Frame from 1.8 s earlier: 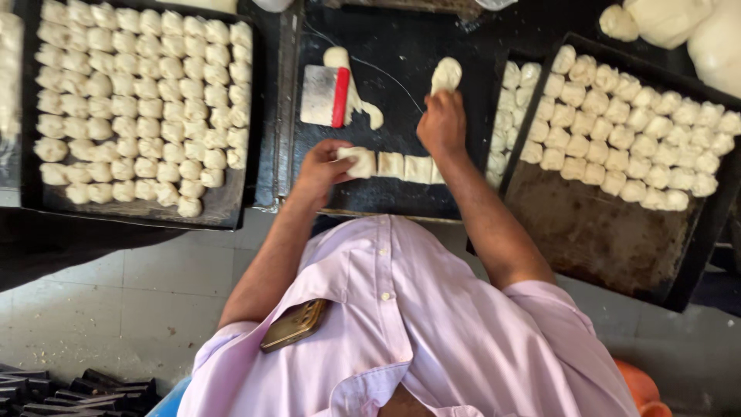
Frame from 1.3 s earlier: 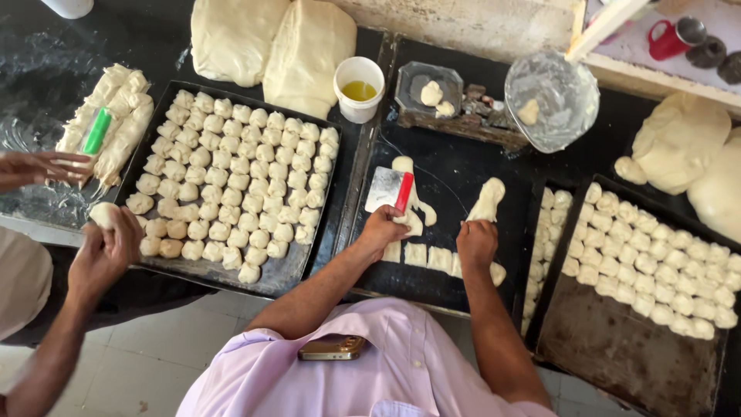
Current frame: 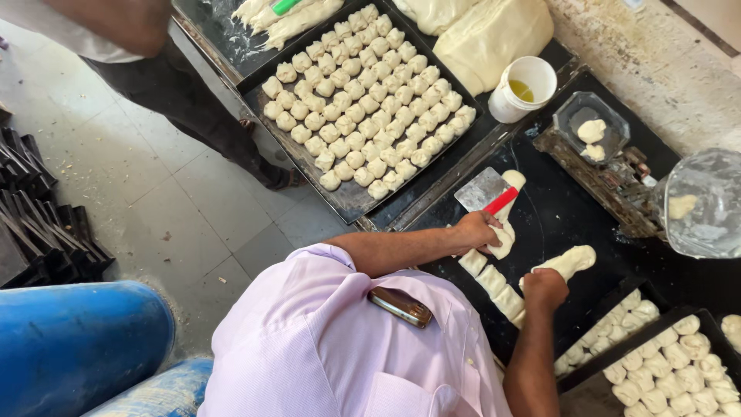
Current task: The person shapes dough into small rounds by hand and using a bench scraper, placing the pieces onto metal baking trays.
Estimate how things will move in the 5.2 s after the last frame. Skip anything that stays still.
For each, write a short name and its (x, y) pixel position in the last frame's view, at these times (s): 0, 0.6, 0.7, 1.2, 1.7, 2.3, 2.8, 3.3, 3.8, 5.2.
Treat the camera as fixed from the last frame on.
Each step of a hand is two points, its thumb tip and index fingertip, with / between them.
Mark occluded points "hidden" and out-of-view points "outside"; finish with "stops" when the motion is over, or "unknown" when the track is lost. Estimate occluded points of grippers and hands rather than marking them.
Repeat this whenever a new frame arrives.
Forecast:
small dough piece: (501, 240) (534, 243) (543, 248) (542, 258) (541, 272) (560, 274) (561, 274) (659, 400) hidden hidden
small dough piece: (472, 262) (472, 262) (472, 262) (472, 262) (472, 262) (472, 262) (472, 262) (472, 262) (472, 262) (502, 234)
elongated dough lump: (567, 263) (567, 249) (567, 249) (567, 249) (567, 249) (567, 249) (567, 249) (567, 249) (567, 249) (574, 239)
left hand: (503, 242)/(504, 228) (527, 242)/(538, 230) (534, 249)/(548, 231) (537, 259)/(544, 255) (538, 278)/(553, 265) (545, 276)/(587, 259) (547, 267)/(557, 262) (534, 257)/(539, 255) (496, 239)/(498, 234) (505, 234)/(508, 227)
right hand: (529, 273)/(533, 270) (548, 249)/(563, 244) (554, 252)/(562, 249) (553, 269)/(570, 267) (537, 270)/(546, 272) (562, 268)/(556, 269) (557, 289)/(573, 285) (651, 404)/outside outside (540, 252)/(543, 248)

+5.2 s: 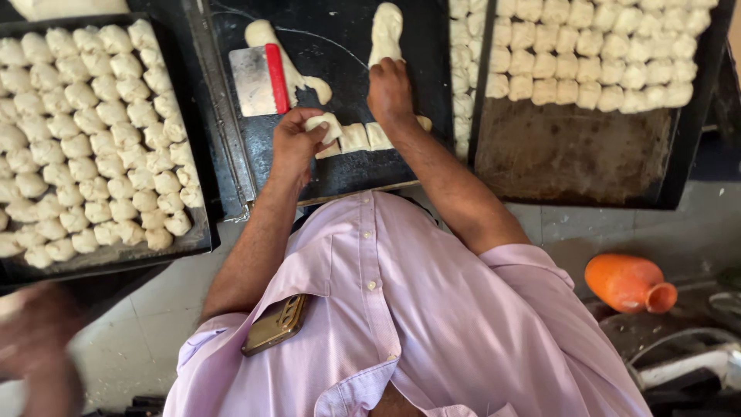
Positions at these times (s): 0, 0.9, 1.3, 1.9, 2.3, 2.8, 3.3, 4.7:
small dough piece: (324, 127) (360, 117) (372, 119) (372, 120) (393, 130) (519, 110) (495, 116) (495, 116)
small dough piece: (329, 148) (329, 148) (329, 148) (329, 148) (329, 148) (329, 148) (345, 142) (337, 121)
elongated dough lump: (386, 35) (390, 49) stops
left hand: (325, 125)/(321, 115) (369, 128)/(369, 113) (374, 131)/(377, 109) (366, 120)/(371, 105) (376, 132)/(382, 125) (343, 130)/(343, 124) (345, 145)/(338, 136) (335, 127)/(336, 102)
right hand: (378, 84)/(375, 77) (371, 111)/(373, 102) (380, 131)/(386, 116) (371, 150)/(377, 133) (401, 136)/(404, 118) (534, 105)/(538, 103) (424, 121)/(427, 121) (342, 125)/(348, 99)

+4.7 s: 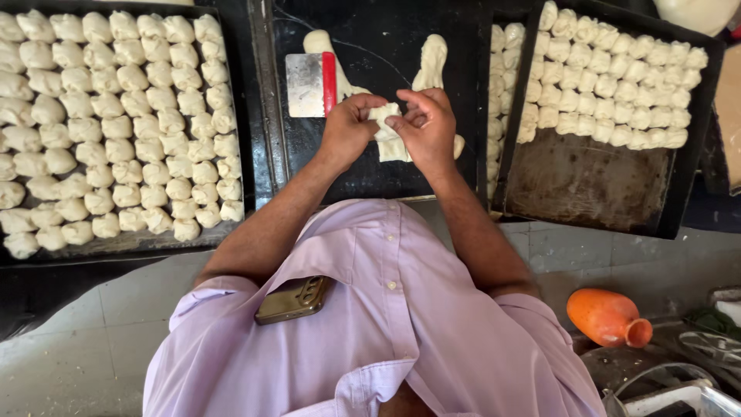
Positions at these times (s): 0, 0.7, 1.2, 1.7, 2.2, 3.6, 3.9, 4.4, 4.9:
small dough piece: (384, 118) (385, 115) (403, 127) (390, 118) (403, 115) (546, 141) stops
small dough piece: (386, 148) (386, 148) (386, 148) (386, 148) hidden (406, 134) (411, 140) (411, 131) (426, 122)
left hand: (381, 124)/(385, 101) (397, 123)/(399, 106) (393, 131)/(396, 116) (390, 136)/(387, 88) (397, 116)/(403, 105) (404, 140)/(402, 124) (413, 142)/(412, 128) (418, 137)/(421, 123) (420, 122)/(426, 113)
right hand: (390, 121)/(400, 98) (395, 113)/(401, 91) (397, 129)/(403, 123) (415, 109)/(416, 102) (411, 138)/(415, 119) (510, 141)/(507, 141) (423, 131)/(425, 125) (420, 132)/(429, 108) (426, 144)/(436, 126)

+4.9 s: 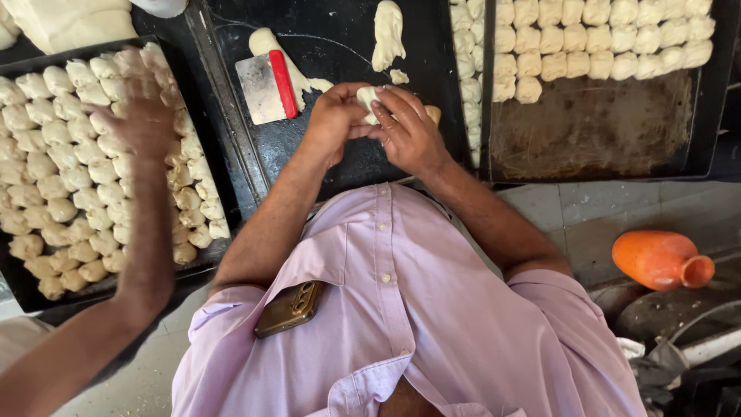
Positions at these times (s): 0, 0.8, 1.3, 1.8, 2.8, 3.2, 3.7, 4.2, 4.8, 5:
small dough piece: (369, 103) (351, 77) (382, 92) (598, 75) (551, 90) stops
small dough piece: (383, 130) (383, 130) (383, 130) (383, 130) (370, 119) (368, 117) (382, 112) (361, 109) (365, 106) (373, 106)
left hand: (368, 103)/(375, 90) (344, 72)/(343, 68) (368, 99)/(380, 83) (387, 118)/(380, 107) (366, 122)/(365, 107) (362, 121)/(370, 106) (392, 127)/(390, 100) (361, 117)/(362, 99) (370, 109)/(368, 92) (369, 108)/(376, 96)
right hand: (371, 128)/(373, 107) (381, 83)/(387, 66) (381, 101)/(385, 69) (609, 78)/(623, 77) (372, 110)/(374, 98) (361, 117)/(364, 97) (384, 110)/(394, 104) (469, 112)/(442, 125) (370, 120)/(375, 107) (380, 124)/(377, 115)

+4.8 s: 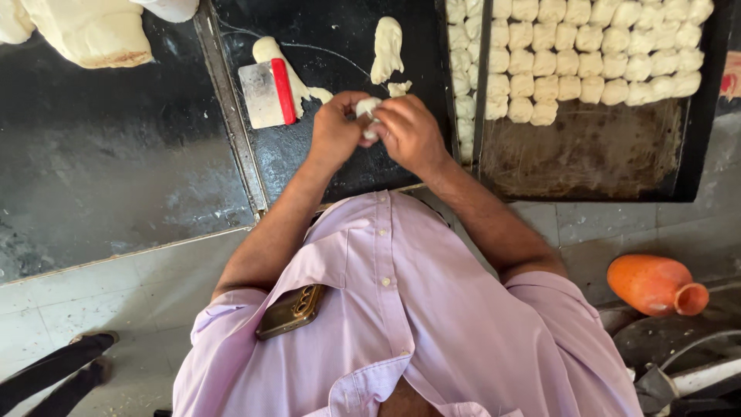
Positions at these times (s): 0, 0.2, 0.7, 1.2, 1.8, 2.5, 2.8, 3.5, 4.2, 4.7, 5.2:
small dough piece: (368, 114) (375, 114) (505, 98) (571, 102) stops
small dough piece: (427, 129) (427, 129) (427, 129) (427, 129) (407, 138) (332, 114) (337, 112) (360, 117) (366, 118) (379, 116) (506, 106)
elongated dough lump: (387, 50) (387, 50) (387, 50) (387, 50) (387, 50) (384, 31) (389, 32) (391, 53) stops
left hand: (373, 117)/(371, 100) (372, 115)/(379, 104) (367, 123)/(372, 110) (376, 114)/(378, 105) (366, 128)/(364, 121) (329, 111)/(319, 98) (336, 108)/(327, 99) (348, 119)/(342, 89) (375, 122)/(374, 100) (373, 119)/(381, 106) (380, 122)/(385, 112)
right hand: (373, 126)/(377, 113) (382, 130)/(379, 122) (509, 107)/(529, 89) (630, 102)/(633, 92) (411, 138)/(404, 131) (380, 68)/(375, 58) (382, 78)/(379, 72) (361, 108)/(361, 91) (381, 112)/(376, 101) (380, 138)/(379, 127) (503, 117)/(529, 93)

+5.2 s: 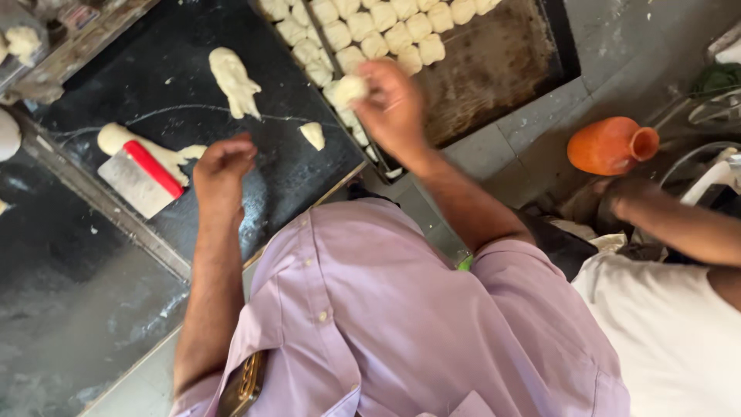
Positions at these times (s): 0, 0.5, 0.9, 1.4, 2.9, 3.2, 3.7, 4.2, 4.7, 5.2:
red-handled bench scraper: (140, 178) (140, 178) (140, 178) (140, 178) (140, 178) (140, 178) (140, 178) (140, 178) (125, 167) (123, 145)
small dough piece: (347, 91) (436, 40) (436, 40) (436, 40) (436, 40) (436, 40) (436, 40) (436, 40) (436, 40) hidden
small dough piece: (313, 136) (313, 136) (311, 123) (208, 170) (228, 172) (217, 164) (235, 161) (221, 157) (282, 128) (468, 26)
elongated dough lump: (234, 82) (234, 82) (234, 82) (219, 70) (253, 65) stops
left hand: (249, 156)/(249, 145) (244, 161)/(244, 150) (231, 164)/(226, 154) (208, 170)/(204, 161) (227, 166)/(218, 152) (219, 162)/(217, 145) (238, 170)/(220, 147) (224, 160)/(222, 143) (185, 173)/(115, 170) (126, 163)/(124, 157)
right hand: (351, 101)/(359, 70) (491, 22)/(495, 20) (319, 117)/(306, 103) (217, 126)/(212, 117) (216, 153)/(219, 142) (223, 175)/(217, 171) (241, 146)/(238, 142) (225, 173)/(214, 167) (287, 135)/(286, 114) (474, 32)/(489, 19)

